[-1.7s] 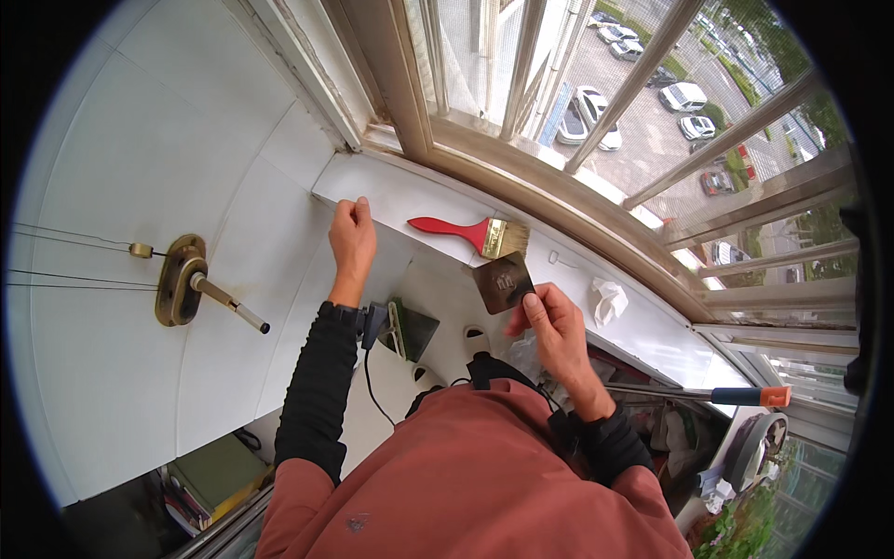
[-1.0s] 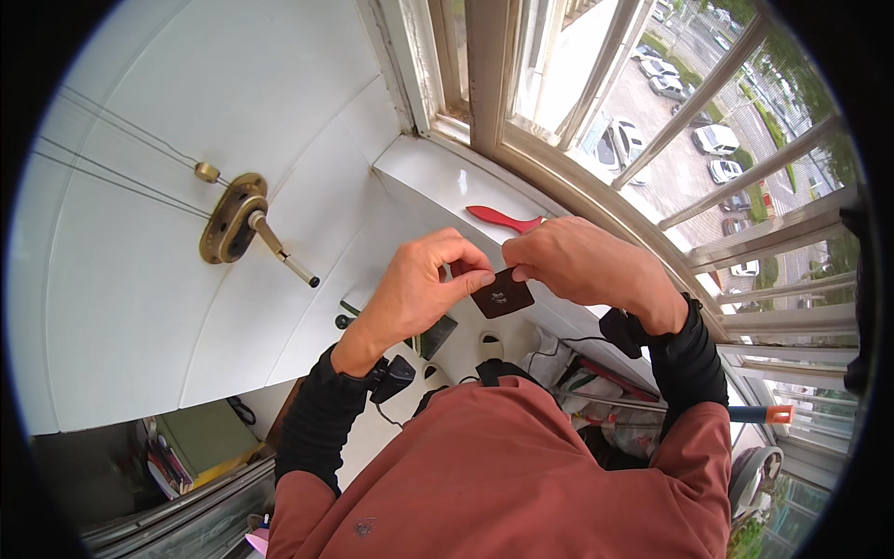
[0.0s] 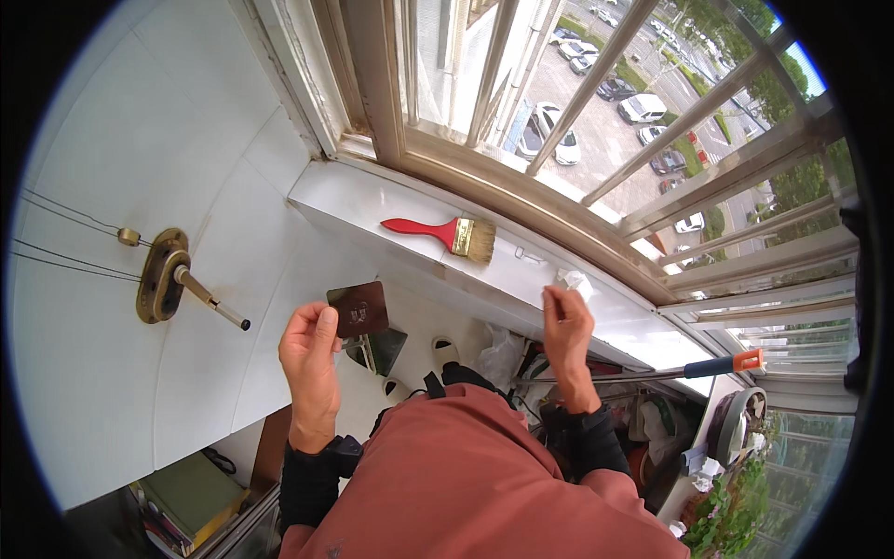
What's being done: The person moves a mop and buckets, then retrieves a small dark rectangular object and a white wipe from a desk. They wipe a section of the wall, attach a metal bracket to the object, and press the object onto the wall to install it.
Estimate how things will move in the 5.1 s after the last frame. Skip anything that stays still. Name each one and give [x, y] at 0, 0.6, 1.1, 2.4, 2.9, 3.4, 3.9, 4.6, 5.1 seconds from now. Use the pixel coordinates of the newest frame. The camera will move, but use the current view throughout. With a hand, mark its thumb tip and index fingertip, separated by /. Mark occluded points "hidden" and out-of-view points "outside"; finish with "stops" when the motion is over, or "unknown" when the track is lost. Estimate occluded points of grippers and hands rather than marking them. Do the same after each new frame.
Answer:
dark square adhesive pad: [358, 309] [362, 298] [360, 281] [338, 295] [322, 302] [337, 290] [317, 296] [255, 319] [186, 336]
small metal wire hook: [528, 256] [528, 256] hidden [358, 304] [346, 305] [346, 310] [325, 313] [272, 332] [204, 348]
left hand: [330, 310]/[332, 307] [332, 305]/[335, 301] [344, 298]/[337, 297] [323, 318]/[315, 309] [318, 320]/[315, 311] [314, 317]/[314, 310] [290, 316]/[295, 307] [225, 336]/[234, 320] [176, 349]/[178, 342]
right hand: [548, 293]/[550, 290] [543, 258]/[548, 259] [450, 287]/[443, 273] [379, 324]/[374, 316] [365, 321]/[362, 315] [354, 327]/[357, 327] [347, 355]/[353, 334] [262, 278]/[271, 267] [193, 314]/[198, 310]

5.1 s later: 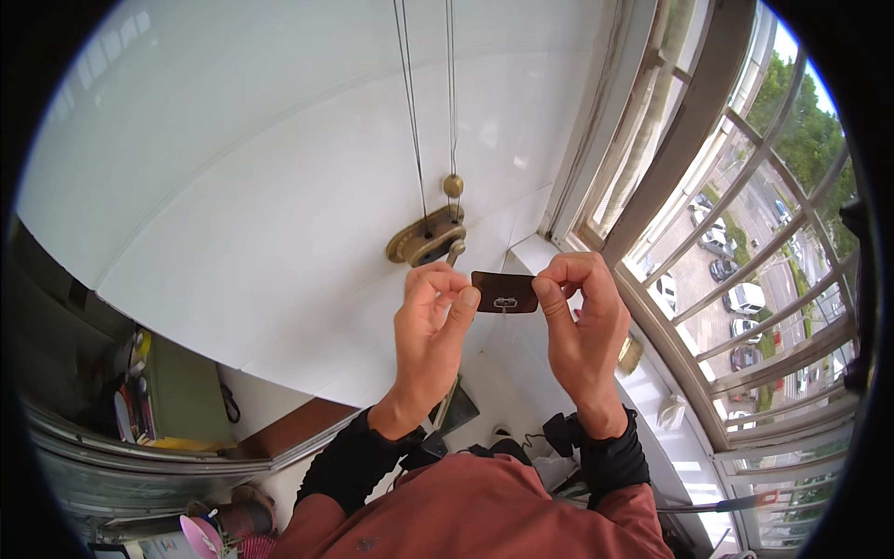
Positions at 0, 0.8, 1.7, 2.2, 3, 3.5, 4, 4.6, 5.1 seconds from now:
dark square adhesive pad: [504, 292] outside outside outside outside outside stops
small metal wire hook: [504, 310] [541, 16] [533, 7] outside outside outside stops
left hand: [472, 294]/[468, 290] outside outside unknown
right hand: [540, 283]/[552, 284] outside outside outside outside stops

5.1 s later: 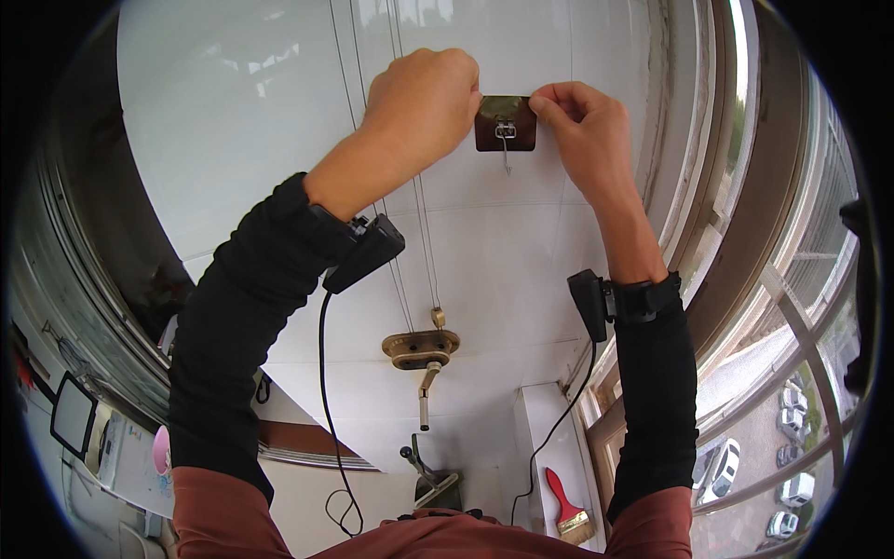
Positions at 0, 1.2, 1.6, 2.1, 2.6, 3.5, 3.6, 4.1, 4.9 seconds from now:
left hand: [467, 92]/[457, 91] [466, 94]/[451, 98] [469, 96]/[454, 98] [468, 96]/[472, 88] [451, 136]/[484, 108] [455, 196]/[470, 189] [455, 196]/[469, 189] [448, 189]/[472, 175] [455, 169]/[476, 156]
right hand: [537, 99]/[539, 100] [533, 101]/[538, 99] [534, 101]/[539, 99] [534, 100]/[568, 106] [510, 106]/[561, 120] [523, 153]/[553, 151] [522, 153]/[553, 150] [523, 149]/[564, 146] [540, 125]/[572, 142]

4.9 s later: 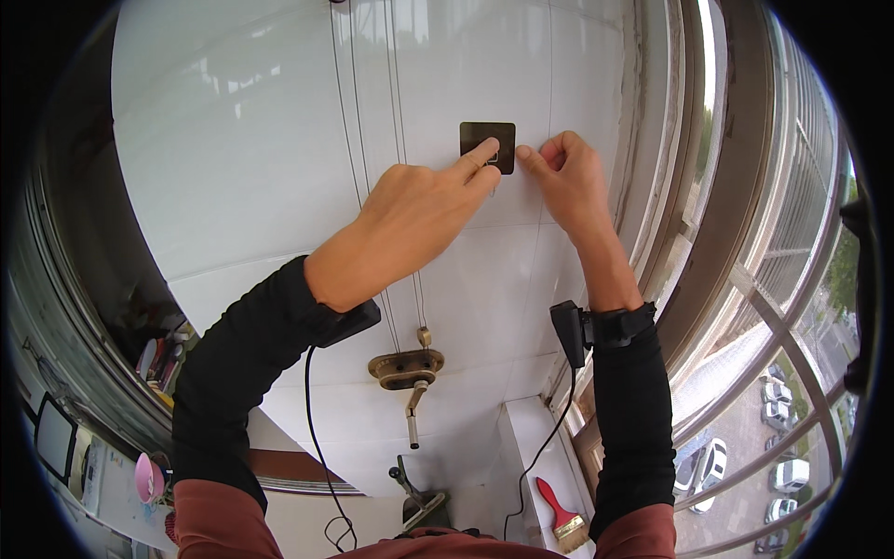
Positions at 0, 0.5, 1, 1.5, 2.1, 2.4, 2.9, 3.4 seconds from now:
left hand: [442, 193]/[461, 181] [440, 194]/[461, 184] [474, 191]/[470, 180] [445, 220]/[449, 219] [437, 236]/[441, 234] [436, 230]/[441, 231] [440, 201]/[444, 198] [441, 224]/[444, 214]
right hand: [520, 149]/[549, 165] [502, 133]/[541, 156] [529, 123]/[558, 144] [508, 144]/[541, 148] [499, 168]/[540, 152] [520, 164]/[546, 157] [495, 130]/[544, 154] [534, 138]/[550, 148]

